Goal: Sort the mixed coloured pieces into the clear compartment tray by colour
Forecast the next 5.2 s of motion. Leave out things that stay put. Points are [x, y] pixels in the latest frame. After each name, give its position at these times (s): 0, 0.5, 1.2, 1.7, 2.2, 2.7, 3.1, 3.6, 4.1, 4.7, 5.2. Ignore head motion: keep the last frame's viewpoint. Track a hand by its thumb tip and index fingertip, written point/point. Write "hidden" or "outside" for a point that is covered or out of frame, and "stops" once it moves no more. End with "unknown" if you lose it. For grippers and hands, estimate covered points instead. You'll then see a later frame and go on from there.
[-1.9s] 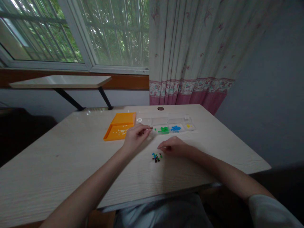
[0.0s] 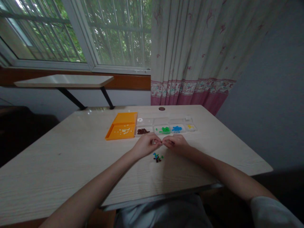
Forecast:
small brown piece: [161, 142] [147, 124] hidden hidden hidden hidden hidden hidden hidden hidden hidden
small green piece: [162, 156] [162, 156] [161, 154] [162, 142] [161, 142] [161, 141] [170, 131] hidden hidden hidden hidden
small blue piece: [154, 154] [154, 154] [154, 154] [154, 154] [154, 154] [154, 154] [154, 154] [155, 154] [155, 155] [160, 141] [161, 141]
left hand: [161, 144]/[162, 144] [145, 126]/[146, 126] [144, 128]/[144, 128] [153, 138]/[155, 138] [160, 143]/[161, 142] [159, 145]/[159, 143] [153, 156]/[154, 153] [154, 156]/[154, 154] [154, 157]/[155, 154] [160, 142]/[159, 145] [161, 143]/[159, 147]
right hand: [164, 143]/[163, 142] [165, 159]/[163, 155] [165, 154]/[162, 155] [163, 142]/[163, 143] [163, 141]/[163, 144] [164, 141]/[163, 140] [173, 132]/[171, 131] [173, 127]/[171, 126] [169, 134]/[166, 133] [162, 145]/[162, 143] [163, 142]/[163, 141]

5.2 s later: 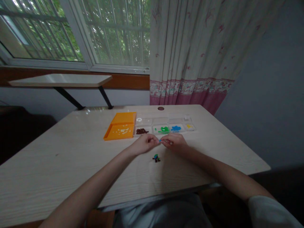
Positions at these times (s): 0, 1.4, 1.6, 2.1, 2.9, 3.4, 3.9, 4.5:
small blue piece: [160, 141] [175, 127] hidden hidden hidden hidden hidden hidden
small green piece: hidden hidden hidden [159, 140] [162, 139] [167, 133] [168, 132] hidden
left hand: [160, 143]/[158, 147] [152, 151]/[153, 152] [152, 149]/[153, 152] [157, 141]/[158, 143] [158, 143]/[158, 145] [156, 154]/[159, 157] [155, 150]/[159, 152] [154, 150]/[159, 149]
right hand: [162, 141]/[162, 141] [176, 127]/[175, 126] [180, 126]/[178, 125] [163, 142]/[161, 140] [165, 140]/[164, 139] [170, 134]/[169, 133] [171, 134]/[170, 132] [171, 129]/[168, 127]

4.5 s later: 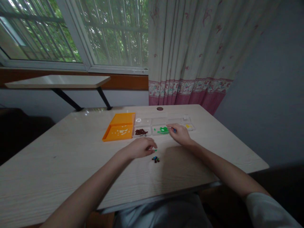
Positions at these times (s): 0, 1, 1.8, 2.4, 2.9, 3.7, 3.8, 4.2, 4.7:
small green piece: [155, 151] [158, 145] [166, 133] [168, 129] hidden hidden hidden hidden hidden
small brown piece: [153, 160] [153, 160] [153, 157] [153, 156] [153, 157] [158, 145] [159, 145] [159, 143] [151, 129]
left hand: [153, 151]/[158, 149] [157, 145]/[156, 146] [154, 160]/[157, 159] [151, 156]/[151, 156] [150, 156]/[152, 158] [156, 145]/[157, 146] [157, 145]/[157, 145] [157, 143]/[157, 144] [148, 132]/[149, 131]
right hand: [169, 129]/[167, 127] [161, 147]/[160, 145] [169, 135]/[168, 135] [170, 131]/[169, 129] [168, 131]/[166, 130] [160, 146]/[160, 148] [160, 146]/[160, 147] [161, 146]/[160, 145] [162, 162]/[158, 161]

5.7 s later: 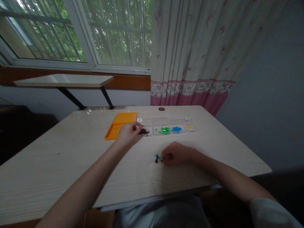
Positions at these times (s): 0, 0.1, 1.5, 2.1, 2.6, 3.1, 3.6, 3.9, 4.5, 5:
small brown piece: [161, 160] [162, 161] [153, 132] [149, 128] hidden hidden hidden hidden hidden hidden
small brown piece: [156, 161] [156, 161] [156, 161] [157, 162] [159, 160] [162, 141] [162, 140] [162, 139] [152, 129] [148, 125]
left hand: [142, 127]/[141, 128] [142, 127]/[140, 128] [152, 134]/[152, 133] [148, 130]/[148, 128] [141, 128]/[141, 126] [160, 143]/[159, 142] [160, 142]/[161, 141] [160, 143]/[160, 142] [151, 132]/[151, 129] [147, 128]/[146, 127]
right hand: [166, 161]/[163, 161] [167, 161]/[163, 161] [163, 152]/[160, 151] [162, 165]/[158, 163] [162, 162]/[159, 160] [163, 141]/[163, 142] [163, 140]/[163, 141] [163, 140]/[163, 142] [162, 156]/[160, 155] [165, 157]/[159, 157]

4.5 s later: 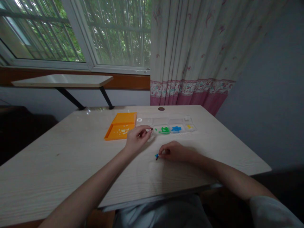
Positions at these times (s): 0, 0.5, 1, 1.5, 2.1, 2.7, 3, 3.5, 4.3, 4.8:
small green piece: [159, 156] [159, 157] [160, 148] [161, 145] [160, 143] [170, 132] [169, 131] hidden hidden hidden
small blue piece: [157, 156] [157, 156] [157, 156] [157, 156] [157, 156] [157, 156] [157, 155] [157, 142] [160, 142] [170, 132]
left hand: [151, 132]/[151, 129] [147, 128]/[146, 127] [154, 139]/[155, 140] [159, 147]/[160, 147] [158, 146]/[159, 145] [156, 159]/[160, 155] [156, 158]/[159, 156] [157, 143]/[156, 145] [159, 141]/[158, 145] [156, 154]/[155, 153]
right hand: [162, 156]/[160, 155] [165, 157]/[159, 157] [163, 148]/[161, 146] [163, 146]/[162, 145] [163, 144]/[163, 143] [172, 133]/[171, 131] [172, 132]/[171, 130] [169, 130]/[167, 128] [161, 144]/[159, 140] [172, 133]/[169, 130]

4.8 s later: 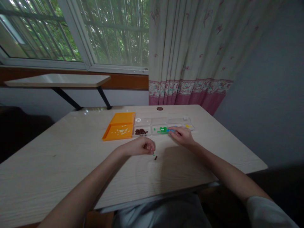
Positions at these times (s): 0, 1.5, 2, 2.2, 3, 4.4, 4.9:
small green piece: [154, 155] [158, 143] [159, 144] [158, 144] [168, 131] hidden hidden
small brown piece: [156, 158] [156, 158] [156, 158] [156, 158] [156, 158] [158, 144] [160, 141]
left hand: [155, 154]/[154, 153] [159, 144]/[157, 145] [159, 146]/[157, 145] [160, 146]/[158, 146] [157, 162]/[154, 159] [159, 143]/[157, 147] [159, 142]/[158, 142]
right hand: [170, 133]/[168, 130] [160, 145]/[159, 144] [161, 145]/[159, 145] [161, 146]/[160, 145] [171, 132]/[169, 131] [161, 145]/[160, 143] [162, 142]/[162, 141]

